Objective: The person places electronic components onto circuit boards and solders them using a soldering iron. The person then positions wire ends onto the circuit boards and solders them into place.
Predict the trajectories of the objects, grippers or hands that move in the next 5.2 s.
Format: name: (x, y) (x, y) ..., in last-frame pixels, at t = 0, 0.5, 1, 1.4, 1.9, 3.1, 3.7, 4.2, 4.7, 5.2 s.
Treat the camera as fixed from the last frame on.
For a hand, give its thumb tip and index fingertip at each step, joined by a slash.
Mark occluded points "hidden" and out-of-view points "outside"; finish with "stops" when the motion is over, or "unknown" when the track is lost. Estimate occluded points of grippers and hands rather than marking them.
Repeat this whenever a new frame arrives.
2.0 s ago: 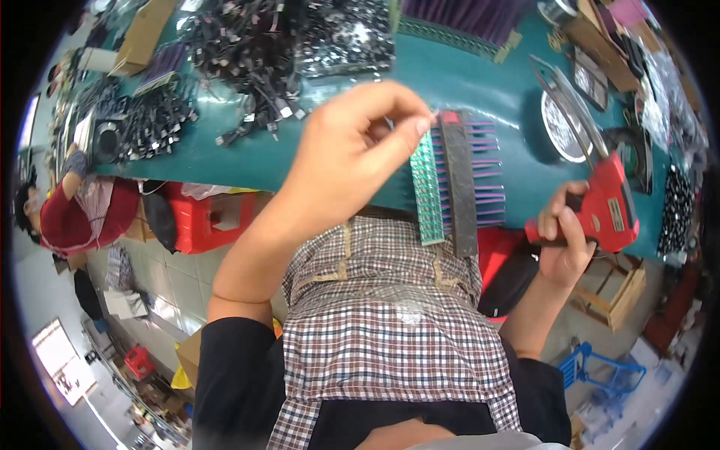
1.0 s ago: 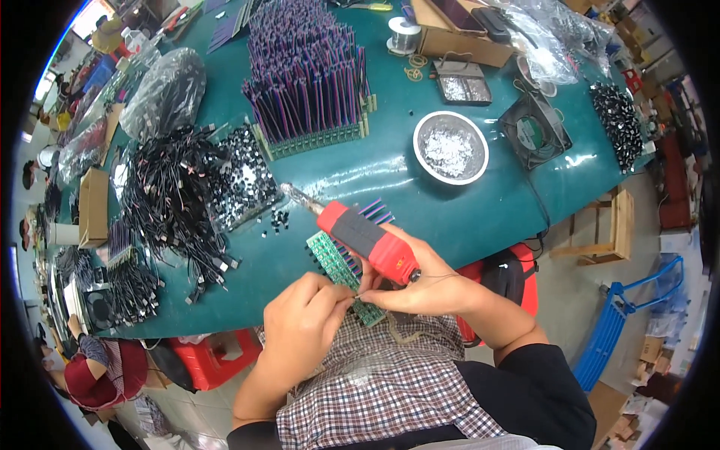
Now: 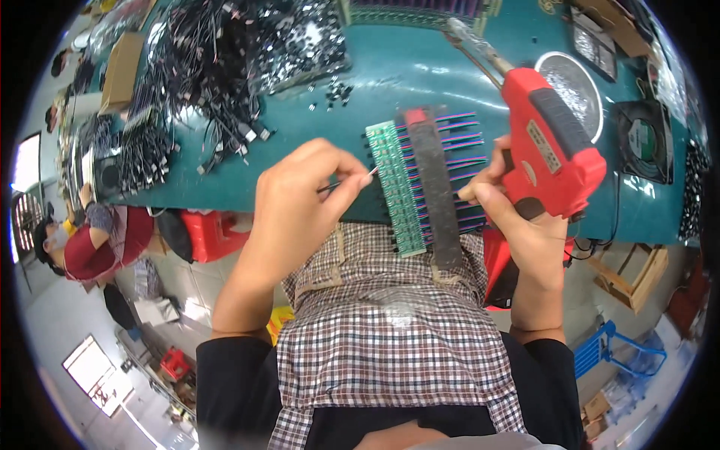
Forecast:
red soldering gun: (542, 135) (492, 151) (521, 161) (556, 240) (531, 247) (535, 244) (539, 240) (541, 247) (531, 247) (543, 246)
black USB cable: (335, 186) (346, 188) (348, 169) (369, 144) (369, 147) (374, 145) (377, 145) (371, 142) (395, 145) (341, 157)
left hand: (360, 183)/(354, 179) (377, 179)/(372, 175) (363, 163)/(361, 156) (383, 144)/(379, 143) (383, 144)/(380, 138) (384, 144)/(381, 138) (385, 144)/(382, 138) (385, 142)/(382, 133) (384, 142)/(384, 132) (383, 143)/(381, 142)
right hand: (479, 192)/(489, 141) (436, 228)/(439, 159) (454, 230)/(461, 165) (500, 272)/(513, 230) (484, 268)/(489, 263) (487, 263)/(491, 260) (491, 259)/(494, 264) (494, 265)/(496, 257) (487, 267)/(491, 270) (498, 266)/(501, 271)

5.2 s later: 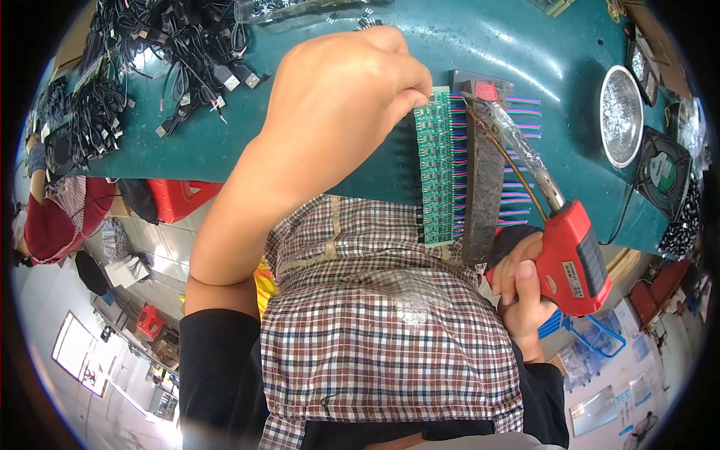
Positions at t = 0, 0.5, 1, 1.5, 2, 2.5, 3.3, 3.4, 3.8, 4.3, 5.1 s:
red soldering gun: (569, 250) (579, 252) (578, 256) (579, 257) (579, 261) (580, 256) (584, 262) (585, 262) (593, 212) (537, 180) (554, 169)
black USB cable: (353, 106) (280, 119) (323, 140) stops
black USB cable: hidden hidden hidden hidden hidden (195, 65) (73, 93) (95, 73) (395, 170) (416, 192) (407, 188)
left hand: (415, 96)/(412, 93) (396, 122)/(399, 100) (199, 82)/(200, 62) (251, 77)/(248, 67) (334, 43)/(338, 22) (192, 75)/(174, 62) unknown
right hand: (523, 262)/(520, 263) (537, 260)/(531, 256) (534, 263)/(528, 260) (538, 263)/(528, 263) (537, 263)/(530, 262) (541, 258)/(530, 261) (543, 261)/(534, 264) (543, 259)/(536, 260) (501, 215)/(537, 193) (470, 208)/(520, 178) (474, 204)/(511, 165)

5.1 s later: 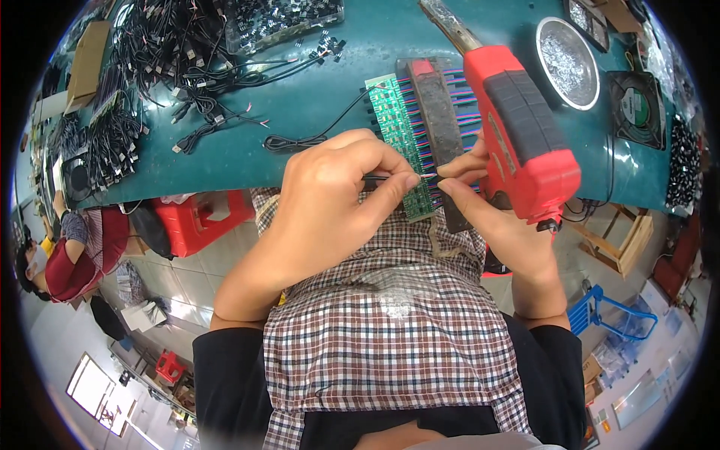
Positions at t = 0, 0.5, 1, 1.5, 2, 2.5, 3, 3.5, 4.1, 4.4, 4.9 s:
red soldering gun: (518, 129) (528, 120) (553, 190) (534, 206) (530, 201) (539, 207) (536, 209) (542, 209) (551, 208) (565, 210) (566, 216)
black USB cable: (380, 178) (386, 181) (352, 114) (360, 108) (364, 109) (366, 110) (366, 109) (369, 111) (378, 106) (321, 170) (321, 170)
black USB cable: (205, 130) (205, 130) (205, 130) (205, 130) (205, 130) (205, 130) (205, 130) (205, 130) (205, 130) (205, 130) (182, 132)
left hand: (404, 178)/(399, 174) (410, 178)/(405, 174) (370, 109)/(360, 110) (370, 100)/(361, 103) (370, 103)/(361, 106) (370, 104)/(361, 106) (377, 103)/(363, 105) (378, 103)/(364, 105) (370, 109)/(361, 103) (261, 126)/(266, 115) (144, 121)/(145, 116)
right hand: (449, 183)/(475, 138) (443, 175)/(460, 149) (490, 214)/(500, 175) (487, 227)/(489, 213) (480, 228)/(483, 216) (489, 231)/(496, 230) (493, 228)/(491, 224) (496, 227)/(494, 234) (507, 230)/(504, 231) (525, 226)/(519, 219) (526, 231)/(520, 230)

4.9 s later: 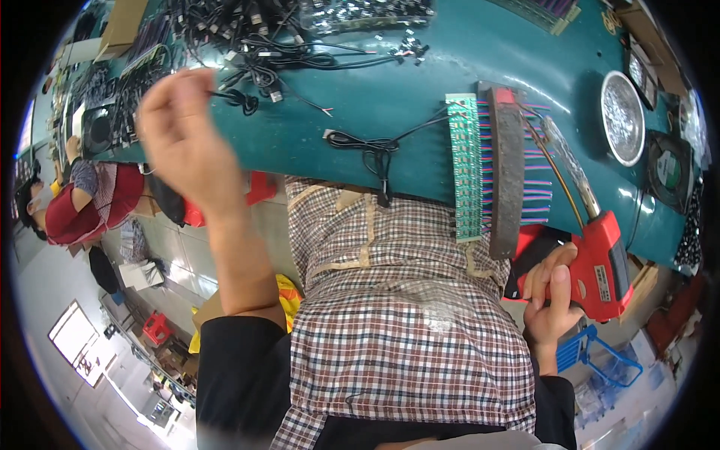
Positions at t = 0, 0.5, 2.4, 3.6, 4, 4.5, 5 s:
red soldering gun: (596, 261) (590, 265) (569, 255) (570, 254) (570, 254) (584, 262) (607, 262)
black USB cable: (234, 99) (425, 132) (424, 140) (432, 141) (432, 141) (432, 135) (453, 136)
left hand: (194, 78)/(195, 73) (441, 136)/(436, 132) (441, 127)/(433, 128) (444, 132)/(435, 134) (443, 132)/(434, 134) (450, 128)/(447, 121) (463, 137)/(455, 127)
right hand: (559, 267)/(553, 265) (546, 273)/(541, 274) (527, 265)/(524, 266) (526, 262)/(527, 268) (524, 266)/(525, 269) (540, 271)/(533, 279) (569, 264)/(559, 268)

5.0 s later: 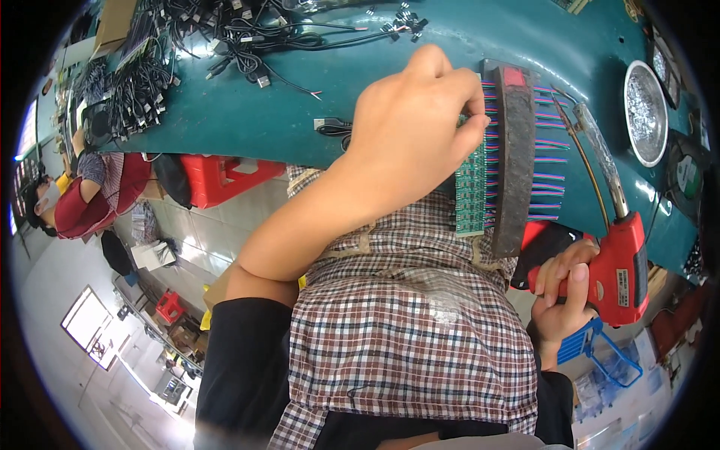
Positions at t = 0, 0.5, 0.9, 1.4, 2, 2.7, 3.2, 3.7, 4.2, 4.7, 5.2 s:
red soldering gun: (619, 264) (609, 262) (588, 264) (576, 257) (587, 263) (603, 270) (604, 275) (619, 262) (609, 209) (574, 201) (604, 262)
black USB cable: (464, 118) (439, 109) (437, 109) (439, 106) (445, 112) (366, 150) stops
black USB cable: (252, 66) (252, 66) (252, 66) (252, 66) (252, 66) (252, 66) (251, 62) (413, 92) (450, 200) (496, 218) (441, 119)
left hand: (474, 119)/(466, 109) (459, 116)/(455, 96) (456, 110)/(444, 105) (453, 108)/(442, 102) (457, 110)/(442, 106) (393, 100)/(393, 89) (226, 47)/(217, 40) (389, 87)/(394, 83) (486, 206)/(489, 197) (478, 225)/(484, 214) (456, 120)/(455, 112)
right hand: (580, 262)/(570, 265) (568, 265)/(560, 270) (546, 269)/(543, 257) (532, 264)/(529, 264) (539, 269)/(541, 270) (563, 272)/(561, 264) (562, 276)/(559, 268) (563, 253)/(576, 235) (511, 225)/(529, 199) (515, 224)/(540, 190) (541, 266)/(565, 233)

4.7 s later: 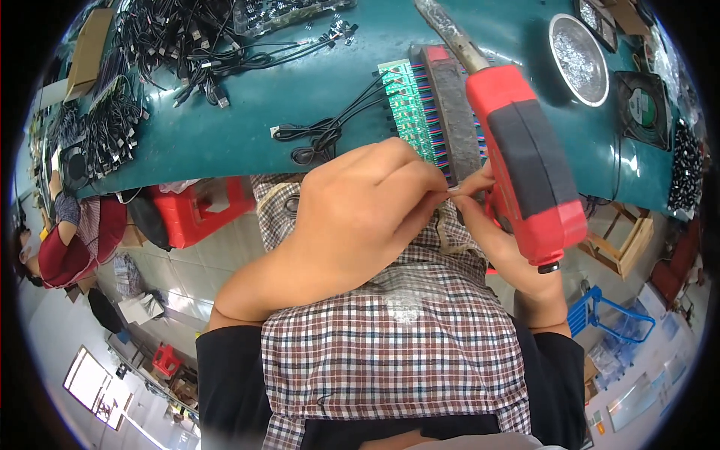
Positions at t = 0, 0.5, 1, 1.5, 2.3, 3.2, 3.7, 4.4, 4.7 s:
red soldering gun: (523, 157) (573, 209) (540, 221) (545, 223) (551, 226) (553, 225) (563, 219) (565, 207) (582, 183)
black USB cable: (448, 192) (376, 113) (376, 110) (381, 109) (382, 112) (389, 116) (399, 112) (315, 169) (315, 169)
black USB cable: hidden hidden hidden hidden hidden hidden hidden (206, 45) (167, 65)
left hand: (430, 202)/(430, 187) (391, 110)/(388, 103) (391, 105)/(386, 101) (390, 104)/(384, 98) (394, 107)/(383, 103) (393, 108)/(382, 106) (398, 115)/(387, 114) (180, 43)/(178, 36) (117, 44)/(121, 35)
right hand: (471, 196)/(485, 155) (509, 231)/(525, 193) (494, 236)/(498, 230) (496, 239)/(502, 237) (505, 244)/(506, 227) (502, 241)/(506, 244) (519, 235)/(519, 233) (522, 218)/(526, 214) (533, 194)/(539, 185)

